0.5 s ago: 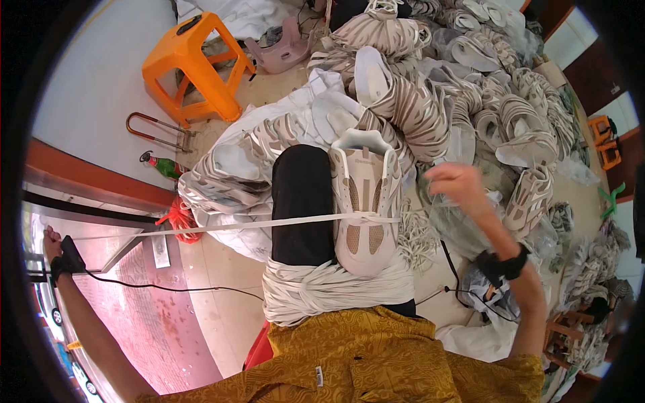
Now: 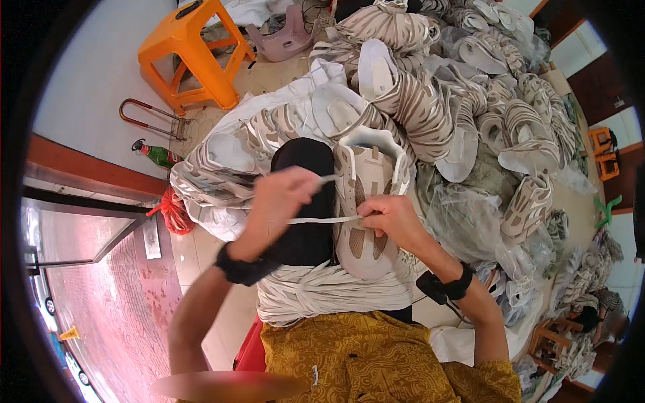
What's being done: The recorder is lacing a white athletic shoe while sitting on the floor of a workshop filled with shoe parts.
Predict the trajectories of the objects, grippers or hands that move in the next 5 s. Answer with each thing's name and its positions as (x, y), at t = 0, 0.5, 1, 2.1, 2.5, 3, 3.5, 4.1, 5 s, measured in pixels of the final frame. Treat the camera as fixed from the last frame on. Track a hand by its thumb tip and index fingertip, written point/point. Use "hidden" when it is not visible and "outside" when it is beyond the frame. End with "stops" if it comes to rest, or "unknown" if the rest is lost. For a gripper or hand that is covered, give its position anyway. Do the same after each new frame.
flat white shoelace: (328, 220) (346, 216) (344, 218) (355, 220) (362, 219) (373, 220) (375, 217) (348, 213) (353, 203)
left hand: (312, 185)/(314, 182) (339, 209)/(338, 206) (331, 207)/(330, 206) (340, 217)/(338, 209) (346, 206)/(342, 205) (371, 200)/(369, 203) (372, 206)/(370, 208) (335, 153)/(341, 147) (260, 166)/(265, 152)
right hand: (364, 223)/(365, 217) (364, 225)/(366, 218) (362, 224)/(362, 219) (369, 221)/(370, 216) (382, 220)/(381, 214) (388, 214)/(388, 210) (386, 215)/(390, 199) (366, 219)/(365, 204) (467, 163)/(465, 151)

